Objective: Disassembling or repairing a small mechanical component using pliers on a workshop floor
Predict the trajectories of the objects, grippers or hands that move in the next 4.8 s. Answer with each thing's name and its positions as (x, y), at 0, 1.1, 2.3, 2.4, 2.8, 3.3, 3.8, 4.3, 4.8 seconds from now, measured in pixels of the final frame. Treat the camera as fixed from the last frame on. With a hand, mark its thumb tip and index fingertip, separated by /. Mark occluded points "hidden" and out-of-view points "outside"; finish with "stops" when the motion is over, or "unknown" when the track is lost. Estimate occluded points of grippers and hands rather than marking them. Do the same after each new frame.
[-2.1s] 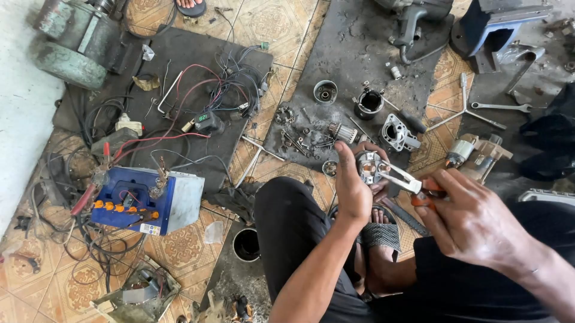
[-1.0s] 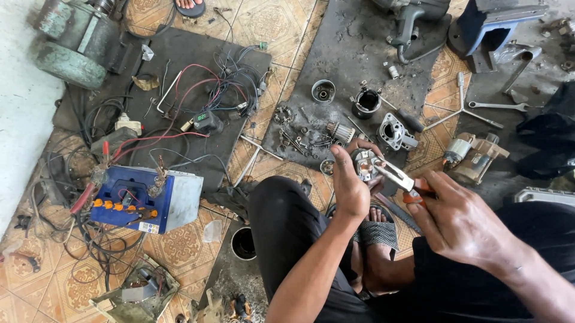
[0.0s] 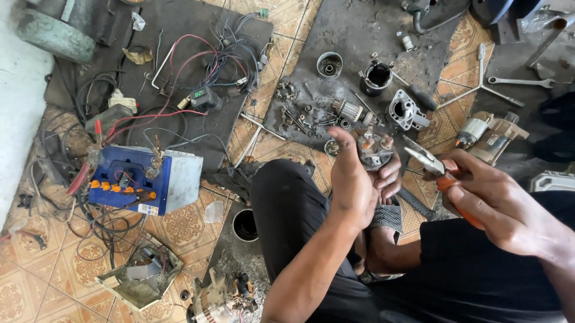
orange-handled long-nose pliers: (438, 169) (437, 183) (421, 188) (422, 187) (434, 182) (422, 191) (443, 186) (428, 186) (423, 191)
round starter solenoid with copper terminals: (375, 151) (379, 167) (377, 163) (376, 162) (380, 164) (377, 169) (381, 176) (378, 167) (375, 168)
left hand: (325, 131)/(388, 142) (342, 133)/(393, 164) (339, 161)/(378, 145) (336, 156)/(377, 146) (335, 144)/(382, 149) (332, 161)/(382, 153) (349, 139)/(396, 178) (332, 153)/(382, 148) (329, 155)/(380, 152)
right hand: (453, 191)/(452, 218) (453, 200)/(466, 201) (424, 215)/(434, 227) (426, 216)/(431, 219) (441, 211)/(452, 211) (426, 219)/(434, 224) (470, 203)/(469, 184) (434, 213)/(439, 210) (430, 218)/(436, 215)

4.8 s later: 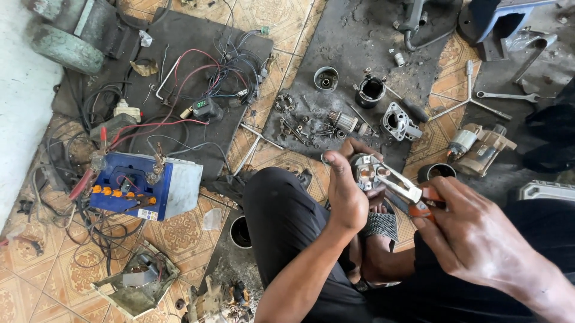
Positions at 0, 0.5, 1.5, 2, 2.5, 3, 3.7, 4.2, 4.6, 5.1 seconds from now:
orange-handled long-nose pliers: (414, 195) (439, 194) (412, 193) (416, 189) (405, 198) (401, 198) (415, 195) (428, 196) (439, 201) (432, 185)
round starter solenoid with copper terminals: (367, 172) (374, 178) (366, 172) (368, 170) (362, 178) (357, 176) (362, 175) (367, 182) (376, 194) (373, 167)
left hand: (325, 159)/(373, 157) (342, 145)/(387, 173) (327, 162)/(370, 156) (331, 164)/(371, 155) (324, 190)/(365, 161) (315, 185)/(360, 160) (315, 163)/(368, 162) (337, 142)/(380, 184) (359, 148)/(388, 202) (334, 146)/(387, 167)
right hand: (421, 220)/(427, 218) (462, 217)/(465, 205) (416, 220)/(418, 218) (420, 219)/(436, 226) (408, 225)/(411, 231) (404, 228)/(415, 234) (429, 223)/(438, 226) (456, 220)/(457, 214) (474, 218)/(479, 212) (447, 214)/(443, 216)

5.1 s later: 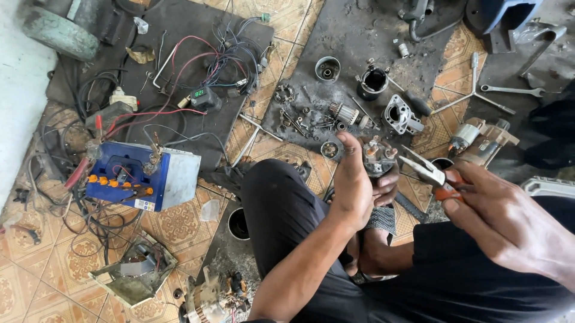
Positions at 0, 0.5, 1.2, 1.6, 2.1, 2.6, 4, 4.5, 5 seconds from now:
orange-handled long-nose pliers: (438, 178) (429, 180) (439, 190) (434, 184) (425, 190) (425, 192) (432, 191) (430, 197) (427, 195)
round starter solenoid with copper terminals: (378, 159) (381, 161) (380, 172) (379, 167) (377, 171) stops
left hand: (339, 137)/(393, 159) (346, 150)/(386, 148) (339, 138)/(392, 168) (344, 149)/(382, 153) (337, 167)/(380, 156) (337, 178)/(384, 161) (338, 153)/(387, 164) (333, 163)/(388, 162) (332, 163)/(381, 160)
right hand: (452, 208)/(448, 209) (440, 209)/(444, 211) (459, 215)/(465, 209) (447, 211)/(449, 207) (434, 219)/(435, 222) (429, 222)/(438, 225) (442, 218)/(461, 220) (436, 226)/(440, 224) (437, 227)/(453, 230)

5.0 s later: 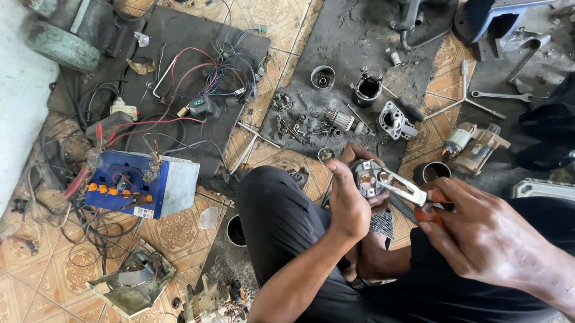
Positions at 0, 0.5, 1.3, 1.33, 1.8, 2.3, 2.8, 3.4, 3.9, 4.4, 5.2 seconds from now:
orange-handled long-nose pliers: (420, 197) (434, 195) (428, 202) (430, 204) (430, 195) (413, 190) (409, 183) (411, 186) (412, 185) (411, 187) (427, 181)
left hand: (326, 166)/(374, 164) (351, 141)/(390, 191) (339, 145)/(384, 184) (342, 145)/(386, 187) (339, 155)/(386, 172) (331, 163)/(373, 159) (335, 157)/(373, 158) (327, 156)/(373, 159) (327, 153)/(371, 159) (326, 150)/(369, 158) (337, 145)/(381, 163)
right hand: (429, 229)/(445, 232) (466, 213)/(471, 203) (449, 223)/(457, 221) (451, 222)/(460, 218) (445, 222)/(451, 215) (412, 220)/(431, 231) (413, 207)/(416, 200) (412, 212)/(417, 202) (417, 213)/(422, 206) (419, 214)/(429, 213) (436, 207)/(452, 202)

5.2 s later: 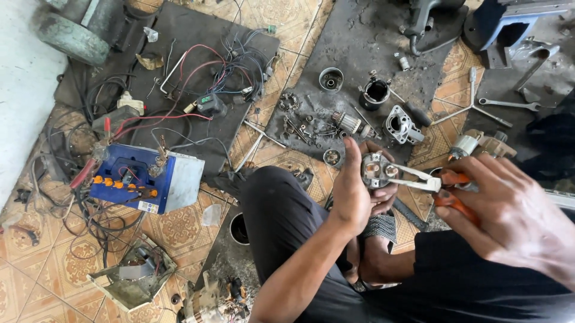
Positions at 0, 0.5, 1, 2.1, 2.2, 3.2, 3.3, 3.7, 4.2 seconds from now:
orange-handled long-nose pliers: (433, 184) (419, 182) (428, 187) (436, 189) (436, 187) (427, 188) (426, 187) (416, 188) (430, 185)
round starter solenoid with copper terminals: (376, 170) (373, 167) (376, 172) (379, 183) (379, 184) (372, 174) (374, 173) (369, 171) (375, 176)
left hand: (346, 145)/(389, 164) (336, 145)/(379, 154) (341, 146)/(387, 164) (366, 139)/(396, 194) (364, 139)/(395, 193) (341, 145)/(385, 169) (342, 154)/(383, 164) (329, 153)/(373, 158) (355, 137)/(387, 183)
right hand: (442, 210)/(458, 205) (425, 211)/(434, 209) (441, 213)/(455, 213) (463, 209)/(468, 193) (465, 208)/(466, 192) (441, 210)/(453, 209) (435, 210)/(454, 216) (422, 216)/(439, 220) (448, 205)/(457, 199)

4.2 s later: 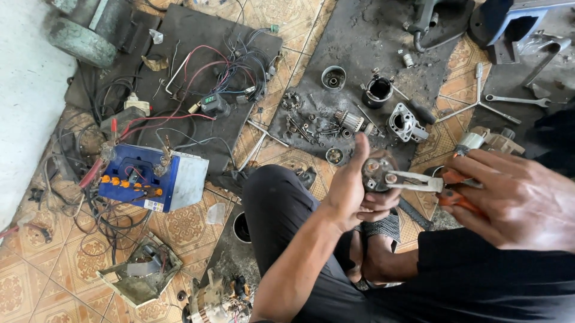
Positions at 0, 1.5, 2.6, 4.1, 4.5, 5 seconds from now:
orange-handled long-nose pliers: (435, 185) (433, 182) (430, 189) (408, 191) stops
round starter solenoid with copper terminals: (377, 175) (383, 171) (380, 177) (377, 181) (378, 187) (383, 184)
left hand: (357, 136)/(390, 182) (356, 145)/(393, 164) (370, 138)/(391, 187) (358, 183)/(379, 166) (361, 191)/(378, 173) (369, 191)/(386, 174)
right hand: (453, 205)/(463, 199) (445, 204)/(459, 209) (448, 210)/(456, 208) (402, 216)/(412, 199) (406, 211)/(405, 181) (396, 195)/(403, 184)

